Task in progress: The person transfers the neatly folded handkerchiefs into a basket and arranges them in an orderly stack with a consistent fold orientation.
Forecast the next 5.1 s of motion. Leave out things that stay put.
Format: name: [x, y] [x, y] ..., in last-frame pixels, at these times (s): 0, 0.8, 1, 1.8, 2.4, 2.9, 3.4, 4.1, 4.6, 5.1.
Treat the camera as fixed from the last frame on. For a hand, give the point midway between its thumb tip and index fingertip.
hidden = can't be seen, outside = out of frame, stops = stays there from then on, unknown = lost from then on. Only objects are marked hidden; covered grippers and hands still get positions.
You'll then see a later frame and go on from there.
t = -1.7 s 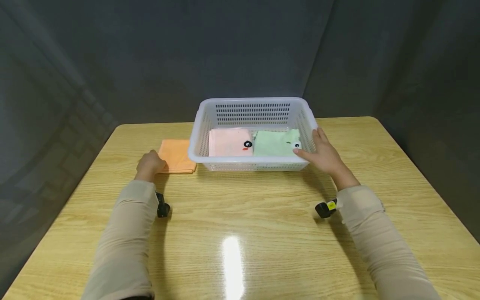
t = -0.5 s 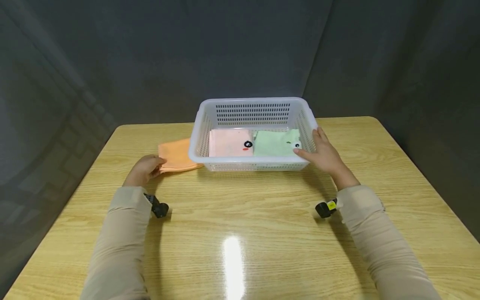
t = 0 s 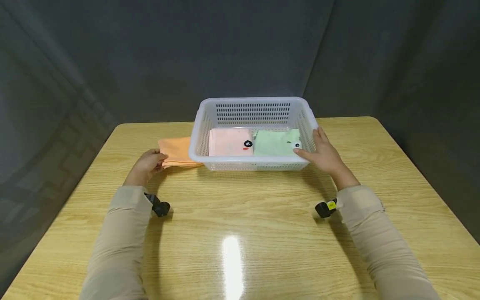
folded orange handkerchief: [179, 152] [175, 145] [171, 143] [167, 136] [160, 125] [159, 116] [167, 111] [178, 115] [188, 117] [198, 122]
left hand: [166, 154] [160, 140] [158, 137] [154, 130] [148, 119] [147, 110] [154, 104] [166, 107] [177, 110] [187, 114]

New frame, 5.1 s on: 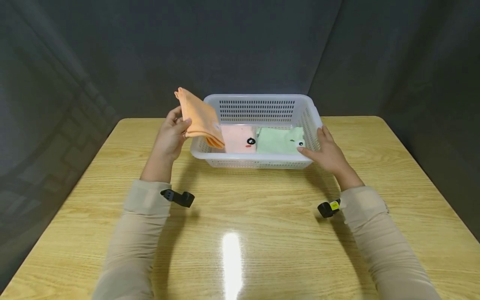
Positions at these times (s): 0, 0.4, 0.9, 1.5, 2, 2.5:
folded orange handkerchief: [201, 118] [209, 122] [217, 126] [224, 126] [230, 126] [236, 128]
left hand: [190, 110] [199, 115] [207, 118] [215, 118] [221, 118] [228, 117]

